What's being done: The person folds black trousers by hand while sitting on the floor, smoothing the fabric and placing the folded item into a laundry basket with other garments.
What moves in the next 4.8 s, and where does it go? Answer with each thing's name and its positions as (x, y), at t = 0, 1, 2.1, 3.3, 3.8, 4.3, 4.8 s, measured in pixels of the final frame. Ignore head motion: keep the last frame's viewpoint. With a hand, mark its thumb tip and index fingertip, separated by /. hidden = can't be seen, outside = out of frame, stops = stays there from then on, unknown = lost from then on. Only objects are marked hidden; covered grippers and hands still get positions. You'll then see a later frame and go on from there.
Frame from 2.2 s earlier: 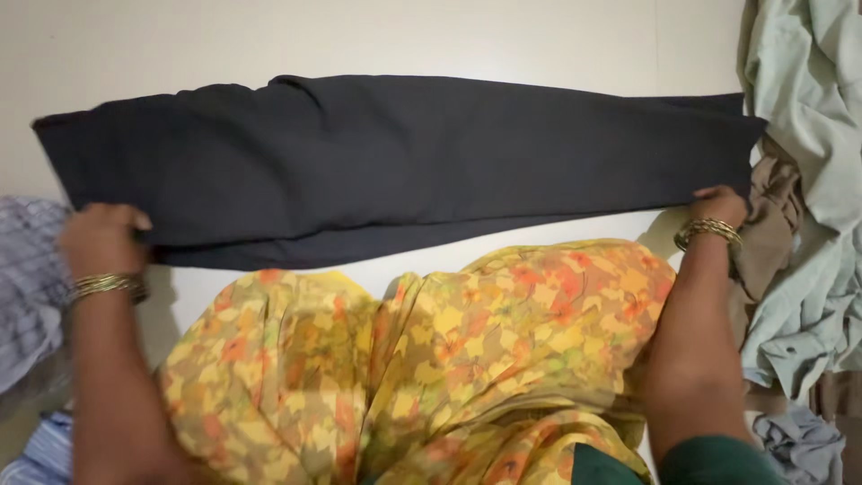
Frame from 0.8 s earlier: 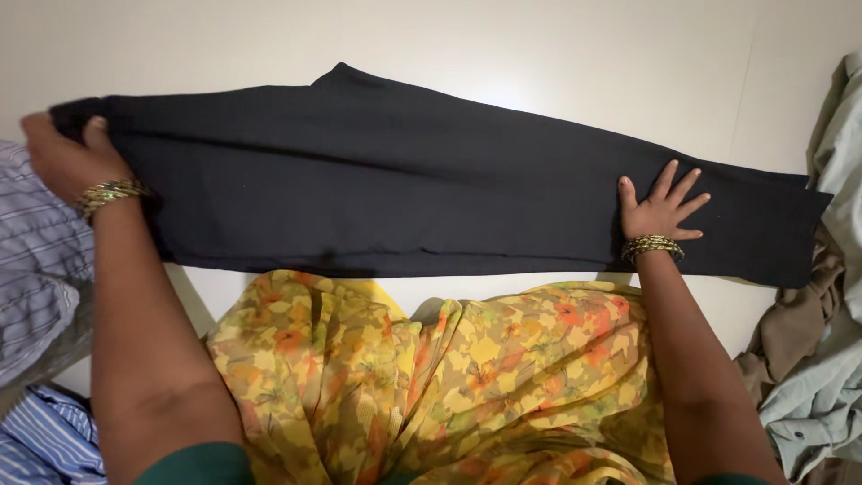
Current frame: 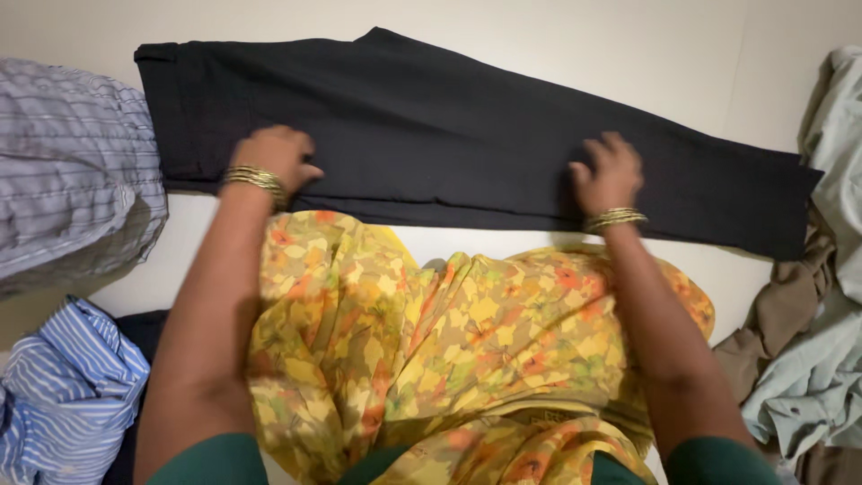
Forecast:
black trousers: (438, 141) (458, 150) (490, 129) (484, 127) (480, 127) (474, 131) (468, 132)
left hand: (319, 175)/(306, 151) (321, 149)/(307, 135) (400, 158)/(362, 91) (335, 110)/(274, 70) (338, 98)/(282, 51) (367, 99)/(325, 43) (401, 120)/(378, 74)
right hand: (575, 164)/(590, 141) (486, 180)/(494, 155) (543, 160)/(553, 121) (743, 150)/(792, 129) (750, 149)/(796, 154) (658, 149)/(710, 121) (584, 137)/(626, 120)

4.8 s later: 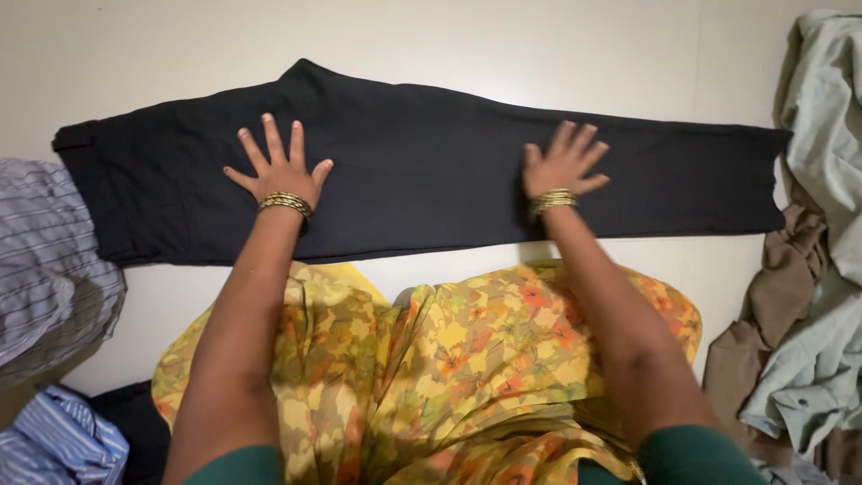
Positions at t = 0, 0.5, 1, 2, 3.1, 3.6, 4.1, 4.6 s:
black trousers: (397, 168) (406, 171) (407, 169) (419, 178) stops
left hand: (332, 162)/(299, 119) (398, 171)/(372, 130) (394, 169)/(369, 128) (353, 182)/(311, 158) (232, 124)/(177, 96) (260, 199)/(216, 162) (336, 194)/(313, 150) (339, 133)/(308, 85)
right hand: (529, 147)/(570, 122) (475, 167)/(483, 128) (659, 138)/(684, 107) (471, 238)/(500, 178) (478, 249)/(509, 183) stops

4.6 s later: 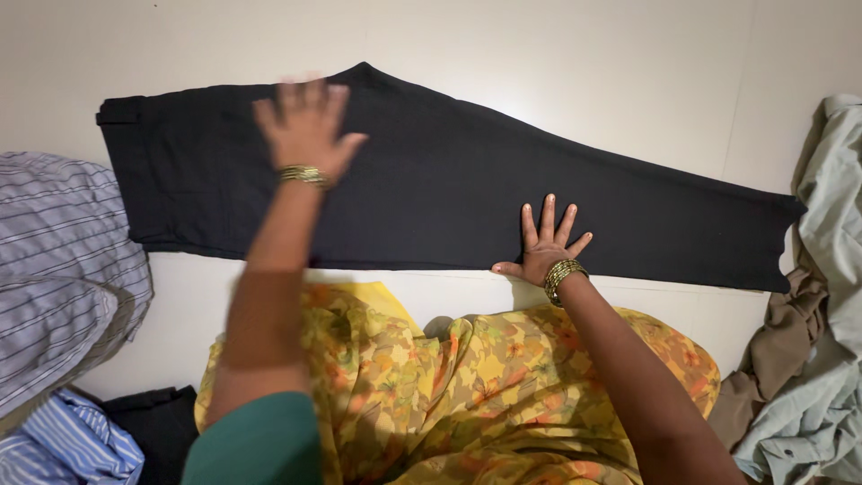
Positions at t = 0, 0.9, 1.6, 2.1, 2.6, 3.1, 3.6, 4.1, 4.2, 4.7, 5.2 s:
black trousers: (418, 182) (418, 182) (418, 182) (418, 182) (418, 182) (418, 182) (418, 182) (418, 182) (418, 182) (434, 205) (425, 186)
left hand: (361, 137)/(335, 85) (453, 288)/(457, 261) (435, 265)/(412, 215) (431, 268)/(391, 211) (428, 278)/(388, 219) (423, 277)/(378, 217) (421, 277)/(377, 220) (422, 277)/(380, 219) (423, 277)/(381, 219) (427, 275)/(386, 219) (420, 277)/(397, 234)
right hand: (490, 271)/(526, 206) (466, 292)/(460, 255) (457, 277)/(466, 243) (665, 237)/(715, 235) (438, 222)/(444, 177) (619, 227)/(634, 190) (739, 212)/(780, 199) (698, 281)/(722, 257) (712, 278)/(738, 255) (745, 267)/(776, 280) (738, 253)/(750, 243)

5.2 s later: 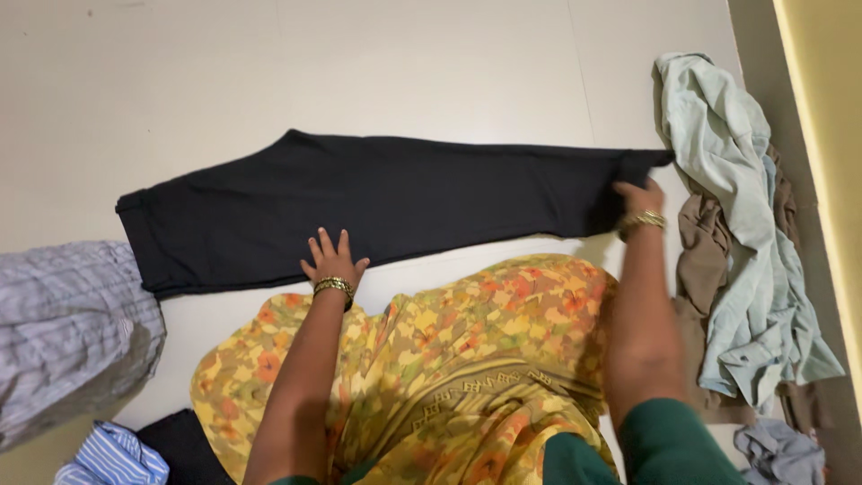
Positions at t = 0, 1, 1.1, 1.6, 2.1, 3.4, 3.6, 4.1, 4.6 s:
black trousers: (370, 199) (297, 183) (301, 182) (310, 180) (314, 184) (309, 186) (313, 187) (312, 180) (312, 194)
left hand: (367, 261)/(343, 231) (383, 189)/(361, 188) (389, 183)/(368, 191) (408, 204)/(403, 204) (404, 192)/(396, 195) (397, 194)/(381, 174) (398, 204)/(396, 192) (401, 204)/(398, 193) (414, 212)/(403, 182)
right hand: (617, 183)/(627, 174) (481, 167)/(502, 146) (484, 172)/(512, 149) (502, 184)/(533, 166) (515, 187)/(541, 164) (490, 207)/(501, 168) (516, 185)/(515, 169) (524, 202)/(531, 167) (438, 212)/(444, 183)

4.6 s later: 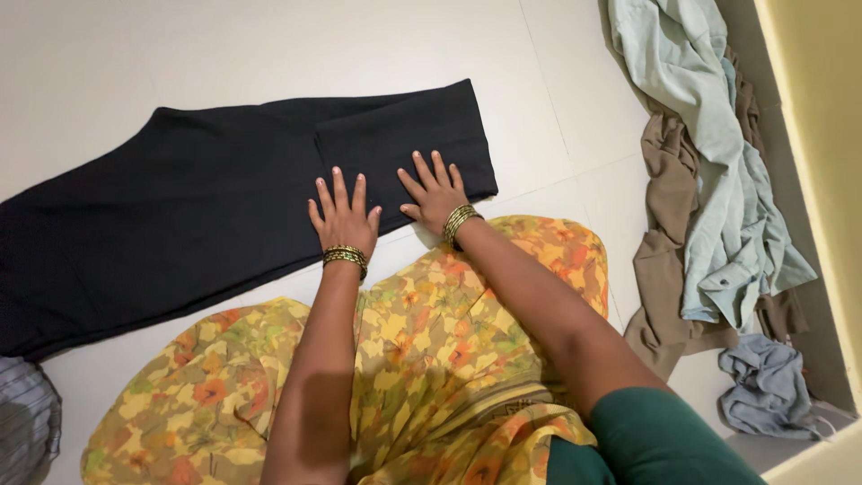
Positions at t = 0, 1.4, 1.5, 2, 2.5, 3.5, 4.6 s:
black trousers: (249, 199) (258, 215) (260, 212) (259, 191) (253, 179) (290, 188) (274, 198)
left hand: (379, 209)/(361, 175) (391, 271)/(373, 233) (387, 256)/(372, 226) (371, 203)/(381, 204) (388, 190)/(390, 185) (414, 246)/(408, 215) (297, 190)/(311, 185)
right hand: (405, 204)/(406, 169) (465, 217)/(477, 198) (443, 226)/(453, 213) (358, 202)/(348, 178) (360, 175)/(364, 151) (427, 167)/(417, 149) (331, 190)/(313, 153)

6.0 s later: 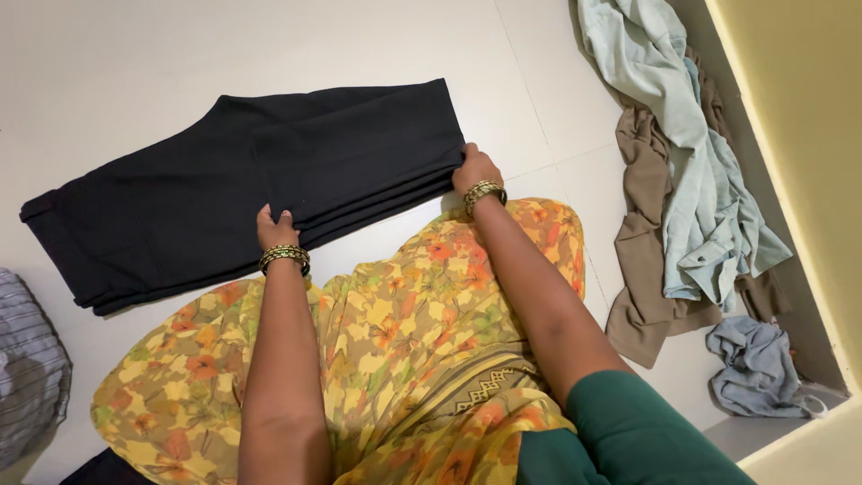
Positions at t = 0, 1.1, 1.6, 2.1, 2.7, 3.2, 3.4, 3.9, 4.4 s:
black trousers: (253, 189) (256, 183) (265, 175) (244, 177) (248, 173) (248, 173) (245, 169) (262, 170) (253, 166)
left hand: (287, 211)/(272, 203) (291, 212)/(274, 199) (304, 189)/(267, 178) (273, 149)/(233, 140) (260, 146)/(222, 133) (280, 189)/(235, 143) (271, 172)/(235, 130) (352, 147)/(332, 116) (306, 147)/(266, 116)
right hand: (463, 169)/(468, 150) (471, 174)/(469, 151) (419, 177)/(410, 153) (442, 127)/(453, 96) (439, 130)/(443, 91) (445, 130)/(443, 95) (444, 129)/(443, 95) (327, 155)/(331, 118) (411, 104)/(433, 74)

